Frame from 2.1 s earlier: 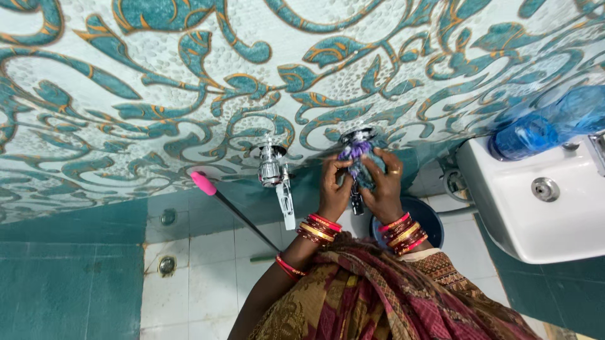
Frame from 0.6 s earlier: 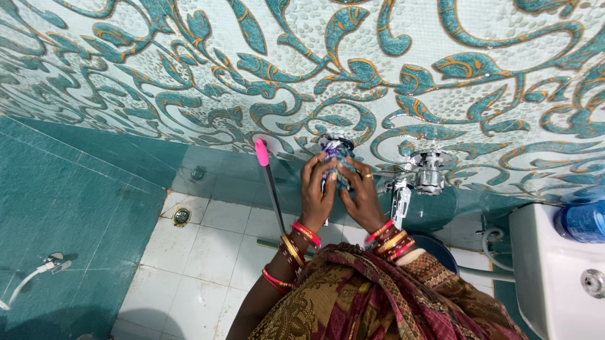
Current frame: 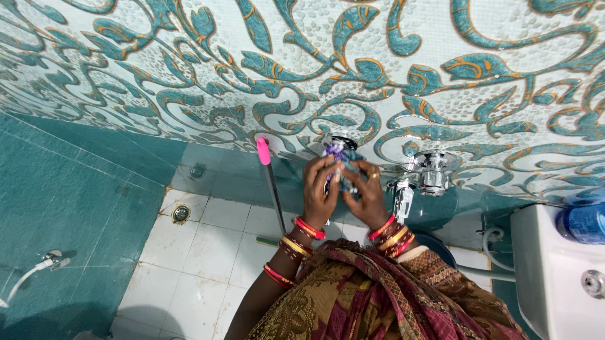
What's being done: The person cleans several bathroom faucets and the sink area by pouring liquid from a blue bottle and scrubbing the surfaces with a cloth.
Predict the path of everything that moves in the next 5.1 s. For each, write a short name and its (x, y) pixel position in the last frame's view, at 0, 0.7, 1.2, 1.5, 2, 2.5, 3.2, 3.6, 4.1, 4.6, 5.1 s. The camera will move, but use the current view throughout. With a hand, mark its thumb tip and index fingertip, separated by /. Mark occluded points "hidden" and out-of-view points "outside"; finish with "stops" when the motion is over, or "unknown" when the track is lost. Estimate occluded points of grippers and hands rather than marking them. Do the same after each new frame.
blue and purple patterned cloth: (340, 159) (330, 190) (329, 202) (332, 186) (327, 217) (332, 228) (335, 175) (339, 180) (361, 189) (403, 188) (410, 216)
left hand: (336, 176)/(338, 164) (328, 190)/(328, 178) (327, 214)/(328, 203) (329, 196)/(327, 184) (324, 222)/(321, 212) (320, 226)/(320, 221) (324, 186)/(318, 170) (330, 177)/(328, 167) (339, 189)/(328, 174) (394, 209)/(399, 188) (401, 218)/(408, 210)
right hand: (343, 191)/(342, 170) (342, 204)/(335, 186) (339, 220)/(331, 208) (338, 204)/(333, 189) (336, 229)/(328, 217) (341, 235)/(334, 224) (347, 183)/(343, 172) (343, 184)/(347, 177) (366, 197)/(368, 186) (403, 196)/(407, 185) (414, 226)/(414, 212)

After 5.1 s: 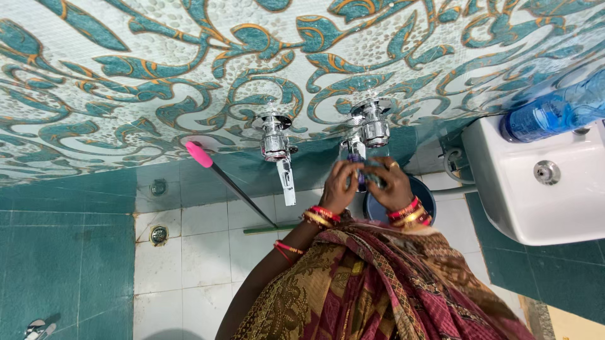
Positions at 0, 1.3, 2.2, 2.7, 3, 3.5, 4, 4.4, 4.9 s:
blue and purple patterned cloth: (364, 171) (361, 185) (351, 157) (350, 159) (356, 168) (354, 146) (352, 134) (380, 167) (374, 152)
left hand: (357, 175)/(361, 165) (357, 186)/(353, 179) (353, 162)/(348, 146) (353, 166)/(348, 151) (352, 178)/(353, 162) (350, 166)/(342, 141) (349, 174)/(340, 152) (343, 169)/(338, 153) (332, 171)/(328, 155)
right hand: (369, 179)/(365, 167) (361, 192)/(361, 181) (355, 162)/(356, 143) (357, 167)/(355, 150) (360, 179)/(361, 163) (365, 147)/(364, 144) (366, 140)/(367, 140) (381, 181)/(382, 174) (335, 166)/(339, 162)

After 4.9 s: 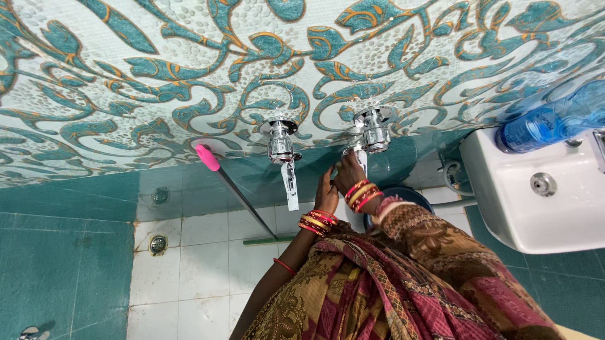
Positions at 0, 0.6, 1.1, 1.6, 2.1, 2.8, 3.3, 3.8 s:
blue and purple patterned cloth: (377, 162) (368, 132) (370, 114) (382, 116) (331, 122) (279, 122) (281, 100) (258, 115)
left hand: (336, 181)/(332, 165) (363, 150)/(360, 125) (366, 147)/(359, 120) (366, 145)/(363, 118) (339, 162)/(342, 149) (323, 180)/(327, 171) (290, 170)/(289, 158) (280, 139)/(256, 108)
right hand: (338, 175)/(343, 172) (376, 149)/(363, 136) (382, 118)/(381, 107) (396, 127)/(395, 116) (335, 126)/(342, 134) (303, 124)/(288, 116) (303, 107)/(291, 101) (272, 125)/(258, 105)

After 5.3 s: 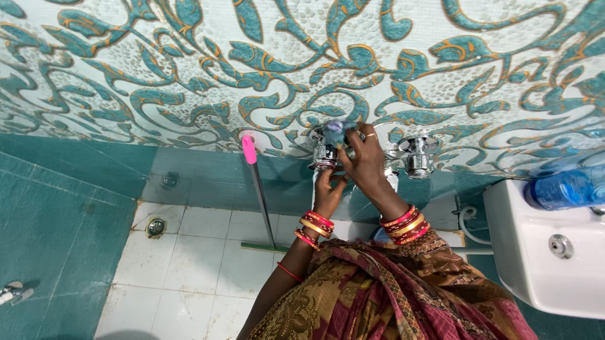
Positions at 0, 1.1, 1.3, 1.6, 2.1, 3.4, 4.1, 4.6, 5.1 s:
blue and purple patterned cloth: (337, 133) (377, 113) (399, 124) (447, 146) (332, 101) (291, 133) (354, 149) (352, 160) (296, 155)
left hand: (348, 178)/(345, 167) (363, 188)/(365, 180) (362, 188)/(366, 180) (368, 190)/(372, 182) (357, 194)/(361, 185) (301, 189)/(305, 185) (315, 187)/(316, 179) (311, 187)/(306, 173) (305, 159)/(288, 150)
right hand: (344, 150)/(352, 134) (359, 131)/(353, 121) (426, 130)/(424, 117) (467, 144)/(477, 136) (343, 120)/(344, 100) (292, 154)/(283, 146) (354, 159)/(351, 153) (346, 168)/(341, 161) (316, 168)/(309, 159)

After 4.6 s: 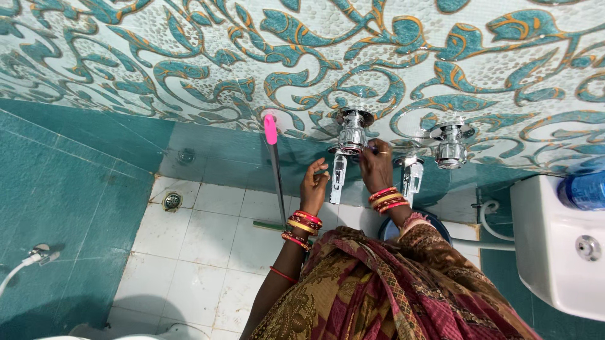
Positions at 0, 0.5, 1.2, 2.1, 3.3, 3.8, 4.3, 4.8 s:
blue and purple patterned cloth: (372, 149) (313, 140) (355, 167) (459, 149) (413, 179) (441, 160) (406, 181) (381, 198)
left hand: (326, 175)/(322, 160) (322, 145)/(305, 135) (333, 166)/(340, 166) (316, 170)/(318, 165) (321, 183)/(324, 177) (354, 189)/(359, 188) (368, 185)/(373, 184) (379, 188)/(384, 187)
right hand: (364, 157)/(360, 149) (334, 156)/(327, 146) (358, 168)/(361, 165) (469, 153)/(460, 149) (402, 174)/(409, 171) (417, 164)/(432, 159) (398, 188)/(409, 177) (387, 195)/(374, 197)

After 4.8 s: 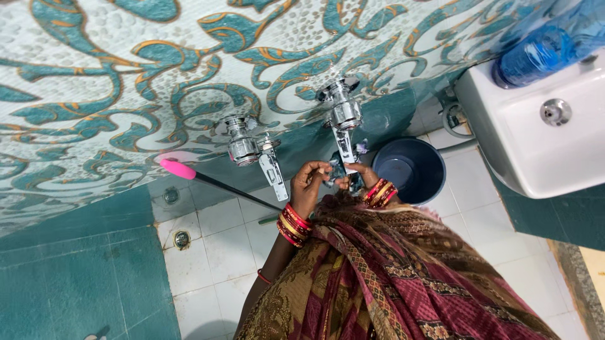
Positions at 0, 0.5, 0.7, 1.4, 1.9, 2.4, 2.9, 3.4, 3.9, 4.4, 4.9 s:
blue and purple patterned cloth: (344, 166) (383, 142) (350, 151) (348, 149) (366, 165) (354, 159) (369, 169) (356, 160) (352, 156) (348, 155) (341, 138)
left hand: (321, 169)/(327, 165) (313, 170)/(317, 165) (340, 171)/(327, 144) (338, 162)/(341, 146) (348, 154)/(357, 149) (347, 158)/(349, 144) (376, 189)/(368, 164) (333, 152)/(340, 144) (335, 155)/(341, 149) (349, 159)/(344, 144) (344, 143)/(337, 131)
right hand: (347, 161)/(338, 168) (380, 148)/(378, 148) (355, 143)/(371, 151) (368, 142)/(367, 135) (391, 147)/(386, 144) (358, 162)/(357, 160) (379, 168)/(379, 164) (392, 170)/(389, 163) (367, 154)/(368, 147) (361, 158)/(363, 148) (347, 139)/(349, 124)

